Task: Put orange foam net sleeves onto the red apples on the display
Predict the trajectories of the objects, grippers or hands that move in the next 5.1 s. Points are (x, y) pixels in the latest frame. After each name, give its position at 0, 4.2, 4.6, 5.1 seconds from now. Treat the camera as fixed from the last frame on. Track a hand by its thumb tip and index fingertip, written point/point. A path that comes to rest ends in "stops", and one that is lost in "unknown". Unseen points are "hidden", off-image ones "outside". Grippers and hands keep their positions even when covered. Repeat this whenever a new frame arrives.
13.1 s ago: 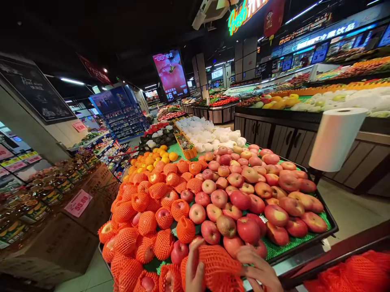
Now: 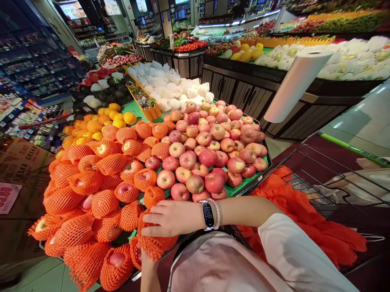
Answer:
orange foam net sleeve: (156, 240) (180, 201) (187, 193) (204, 184)
red apple: hidden (193, 186) (189, 193) (205, 184)
right hand: (153, 228)/(141, 232) (201, 193)/(195, 179) (207, 192)/(187, 191) (216, 187)/(201, 178)

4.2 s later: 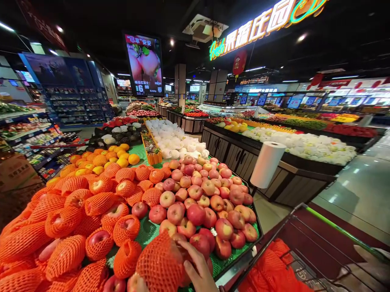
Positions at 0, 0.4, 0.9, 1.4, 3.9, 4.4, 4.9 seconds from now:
orange foam net sleeve: (160, 264) (170, 255) (190, 246) (155, 283) (151, 260) (156, 231) (142, 232)
red apple: (178, 246) (172, 255) (191, 246) (162, 278) (151, 260) (156, 231) (142, 232)
right hand: (184, 258)/(181, 238) (190, 258)/(170, 252) (202, 253)/(189, 237) outside/(170, 252) (169, 234)/(167, 222) (157, 233)/(154, 237) (136, 239)/(144, 221)

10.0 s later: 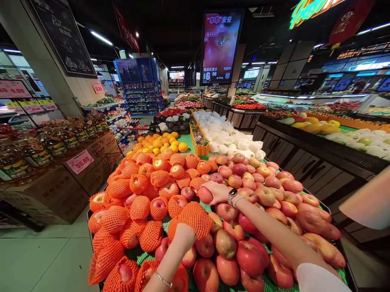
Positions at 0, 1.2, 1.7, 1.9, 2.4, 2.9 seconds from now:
orange foam net sleeve: hidden (201, 237) (216, 236) (221, 238) (215, 243) (206, 246)
red apple: hidden (225, 216) (229, 235) (223, 240) (217, 244) (210, 246)

